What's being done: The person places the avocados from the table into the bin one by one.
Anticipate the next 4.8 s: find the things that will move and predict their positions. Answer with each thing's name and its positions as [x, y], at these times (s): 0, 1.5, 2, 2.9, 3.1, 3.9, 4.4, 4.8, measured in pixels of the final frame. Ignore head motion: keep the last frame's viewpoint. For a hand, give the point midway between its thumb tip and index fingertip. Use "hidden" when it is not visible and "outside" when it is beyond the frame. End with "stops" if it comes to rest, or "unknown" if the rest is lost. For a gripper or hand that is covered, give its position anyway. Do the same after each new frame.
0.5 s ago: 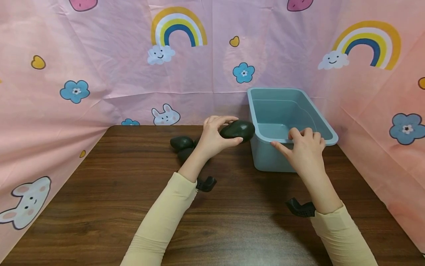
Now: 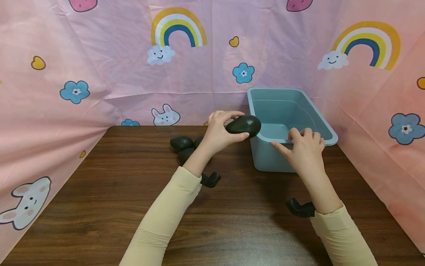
dark green avocado: [244, 126] [267, 121] [272, 122] [275, 124] [275, 125] [270, 131] [266, 135] [266, 135]
left hand: [240, 125] [263, 118] [268, 120] [271, 121] [272, 122] [271, 122] [270, 123] [267, 121]

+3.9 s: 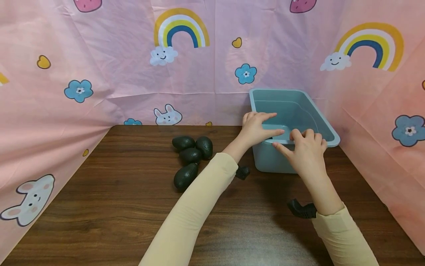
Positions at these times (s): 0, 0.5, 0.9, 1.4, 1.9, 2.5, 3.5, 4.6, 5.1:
left hand: [274, 122] [272, 123] [269, 122] [266, 121] [262, 124] unknown

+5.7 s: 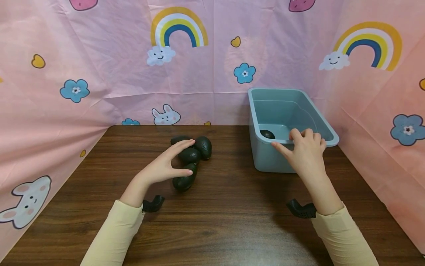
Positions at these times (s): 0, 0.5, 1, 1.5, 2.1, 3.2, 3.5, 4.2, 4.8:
left hand: [187, 157] [182, 158] [180, 162] [179, 165] [179, 169] [178, 172] [178, 173] [178, 172] [176, 169]

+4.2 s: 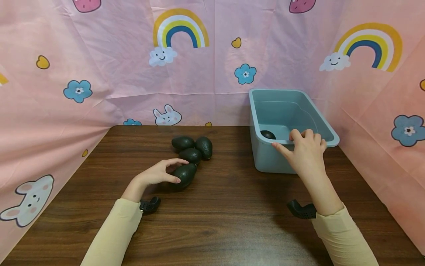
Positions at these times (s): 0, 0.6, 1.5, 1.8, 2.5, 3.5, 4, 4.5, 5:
dark green avocado: [183, 176] [182, 174] [180, 167] [181, 165] [184, 161] [191, 157] [195, 156] [202, 153] [209, 152]
left hand: [178, 171] [176, 169] [175, 164] [176, 162] [178, 159] [186, 154] [191, 153] [197, 151] [203, 149]

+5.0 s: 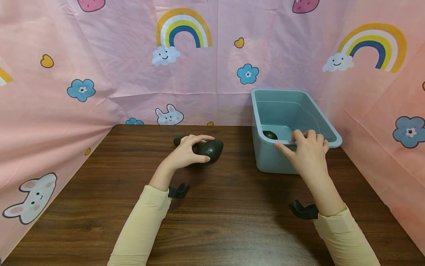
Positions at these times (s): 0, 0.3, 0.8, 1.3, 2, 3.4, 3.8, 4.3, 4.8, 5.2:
dark green avocado: [211, 151] [215, 150] [222, 143] [232, 137] [248, 129] [270, 123] [274, 124] [276, 125] [279, 128] [279, 129]
left hand: [205, 149] [210, 147] [218, 139] [228, 133] [241, 125] [264, 119] [269, 119] [272, 120] [274, 123] [274, 126]

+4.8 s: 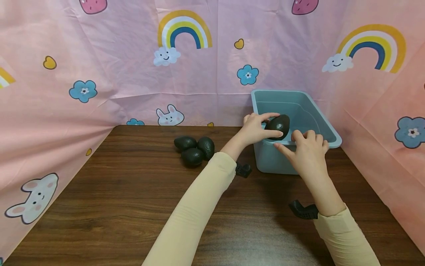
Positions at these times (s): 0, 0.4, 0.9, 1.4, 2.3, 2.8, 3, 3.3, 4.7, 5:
left hand: [274, 124] [274, 126] [274, 128] [271, 127] [258, 123] [249, 126] [245, 127] [238, 129] [207, 133] [203, 135]

